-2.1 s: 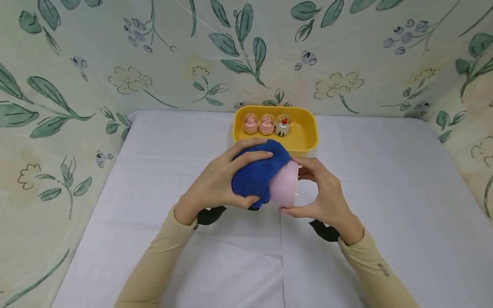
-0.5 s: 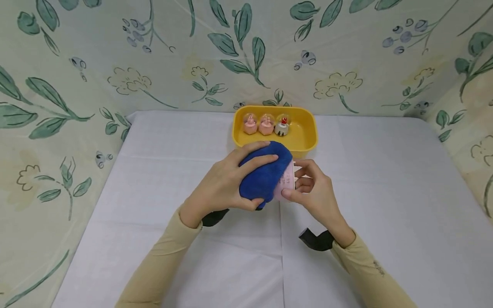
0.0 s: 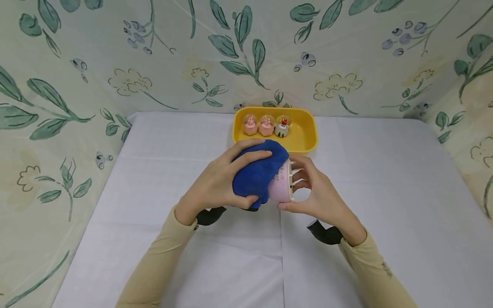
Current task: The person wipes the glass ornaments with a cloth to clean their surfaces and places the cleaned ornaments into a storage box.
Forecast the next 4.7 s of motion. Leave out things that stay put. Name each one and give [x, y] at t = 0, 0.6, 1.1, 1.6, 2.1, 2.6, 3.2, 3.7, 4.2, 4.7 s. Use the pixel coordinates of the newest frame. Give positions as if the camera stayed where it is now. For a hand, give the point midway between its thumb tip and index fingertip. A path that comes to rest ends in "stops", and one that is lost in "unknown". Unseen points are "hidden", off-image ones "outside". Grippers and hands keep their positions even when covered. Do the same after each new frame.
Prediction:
blue cleaning cloth: [257, 174] [259, 168] [259, 164] [258, 165] [255, 159] [243, 157] [239, 159] [244, 163] [247, 167] [249, 169]
large snow globe with pink base: [274, 181] [279, 174] [280, 173] [280, 174] [282, 172] [285, 167] [298, 158] [311, 162] [306, 167] [295, 169]
left hand: [268, 178] [270, 175] [270, 169] [270, 170] [265, 166] [253, 160] [248, 155] [255, 160] [258, 162] [261, 165]
right hand: [287, 182] [290, 173] [292, 170] [289, 176] [296, 171] [301, 171] [308, 167] [312, 163] [316, 159] [310, 165]

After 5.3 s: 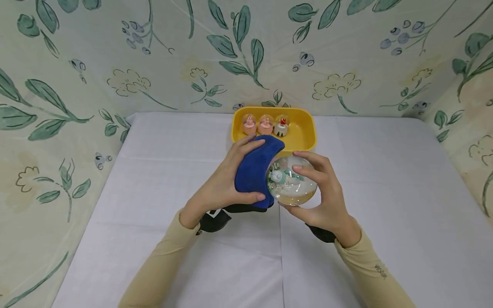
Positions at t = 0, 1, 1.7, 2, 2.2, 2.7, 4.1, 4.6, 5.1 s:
left hand: [269, 169] [272, 174] [273, 175] [272, 174] [267, 172] [270, 176] [273, 175] [268, 173] [274, 178]
right hand: [294, 184] [291, 175] [291, 173] [289, 172] [286, 178] [288, 178] [290, 170] [287, 182] [290, 173]

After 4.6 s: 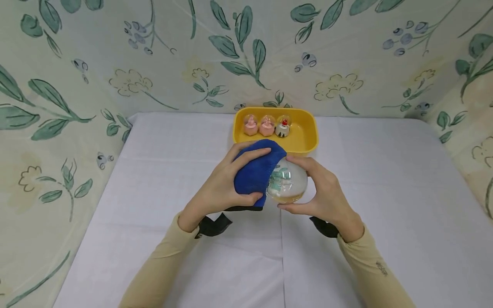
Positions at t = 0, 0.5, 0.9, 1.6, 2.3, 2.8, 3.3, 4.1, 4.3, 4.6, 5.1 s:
right hand: [289, 183] [292, 174] [287, 176] [290, 178] [286, 181] [291, 176] [288, 177] [291, 175] [291, 173] [288, 181] [290, 175]

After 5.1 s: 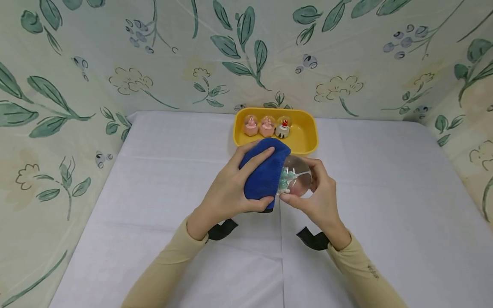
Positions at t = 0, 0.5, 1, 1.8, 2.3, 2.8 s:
blue cleaning cloth: [263, 174] [260, 172] [251, 171] [223, 191] [225, 197] hidden
large snow globe with pink base: [287, 176] [284, 177] [287, 172] [313, 141] [309, 129] hidden
left hand: [276, 175] [274, 174] [264, 175] [236, 191] [245, 198] unknown
right hand: [292, 176] [291, 176] [300, 168] [322, 132] [317, 118] unknown

